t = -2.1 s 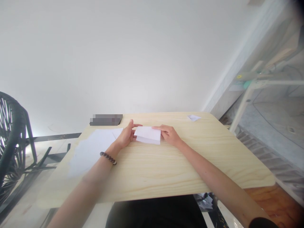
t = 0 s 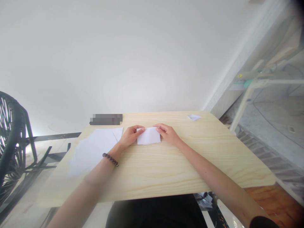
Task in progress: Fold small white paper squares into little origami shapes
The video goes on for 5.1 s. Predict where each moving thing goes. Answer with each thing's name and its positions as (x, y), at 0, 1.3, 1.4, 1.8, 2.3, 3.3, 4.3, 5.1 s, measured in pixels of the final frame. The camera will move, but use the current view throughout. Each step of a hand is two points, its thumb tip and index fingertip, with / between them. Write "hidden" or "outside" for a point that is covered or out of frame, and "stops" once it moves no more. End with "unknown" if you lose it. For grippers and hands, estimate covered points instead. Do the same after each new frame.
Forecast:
right hand: (158, 130)/(154, 127) (157, 131)/(153, 128) (157, 131)/(153, 128) (157, 130)/(153, 128) (156, 131)/(153, 129) (151, 130)/(148, 130) (160, 128)/(159, 131) (156, 130)/(154, 132)

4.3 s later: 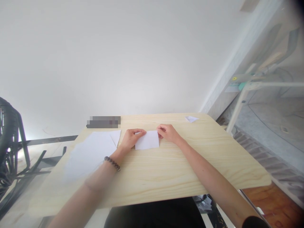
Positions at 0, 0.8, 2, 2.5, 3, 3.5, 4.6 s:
small white folding paper: (147, 140) (151, 142) (156, 139) (156, 139) (149, 142) (148, 143) (152, 144)
right hand: (158, 131)/(157, 134) (154, 133)/(153, 134) (159, 131)/(158, 133) (159, 130)/(158, 132) (152, 133)/(150, 135) (158, 135)/(159, 139) (157, 133)/(156, 137)

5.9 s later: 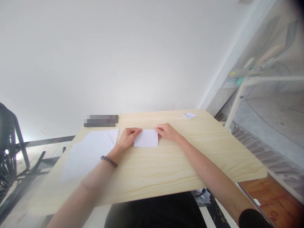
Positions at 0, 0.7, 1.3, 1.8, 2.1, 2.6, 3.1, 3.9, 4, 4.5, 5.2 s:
left hand: (141, 130)/(142, 135) (140, 129)/(140, 137) (141, 131)/(142, 130) (142, 134)/(144, 131) stops
right hand: (157, 130)/(156, 135) (155, 129)/(156, 134) (153, 133)/(153, 130) (153, 133)/(148, 130) (152, 135)/(147, 133) (153, 136)/(147, 133) (153, 135)/(147, 134) (153, 135)/(147, 134) (153, 135)/(147, 134) (155, 134)/(151, 135) (156, 133)/(157, 137)

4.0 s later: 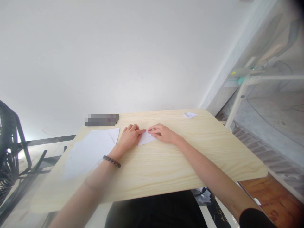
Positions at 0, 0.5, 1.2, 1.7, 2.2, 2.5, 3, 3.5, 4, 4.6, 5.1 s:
right hand: (153, 135)/(147, 134) (155, 133)/(152, 134) (157, 132)/(157, 136) (152, 135)/(152, 131) (152, 136)/(152, 134) (152, 138)/(152, 134) (152, 135)/(152, 134) (154, 134)/(154, 138) (154, 133)/(155, 136) stops

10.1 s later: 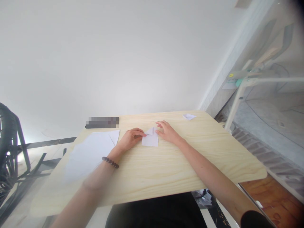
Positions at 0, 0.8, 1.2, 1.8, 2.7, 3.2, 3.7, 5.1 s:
small white folding paper: (151, 137) (148, 131) stops
right hand: (157, 132)/(156, 124) (154, 136)/(154, 138) (153, 134)/(154, 135) (153, 135)/(154, 136) (153, 133)/(156, 135) (152, 133)/(156, 134) (152, 133)/(156, 134) (152, 136)/(154, 130)

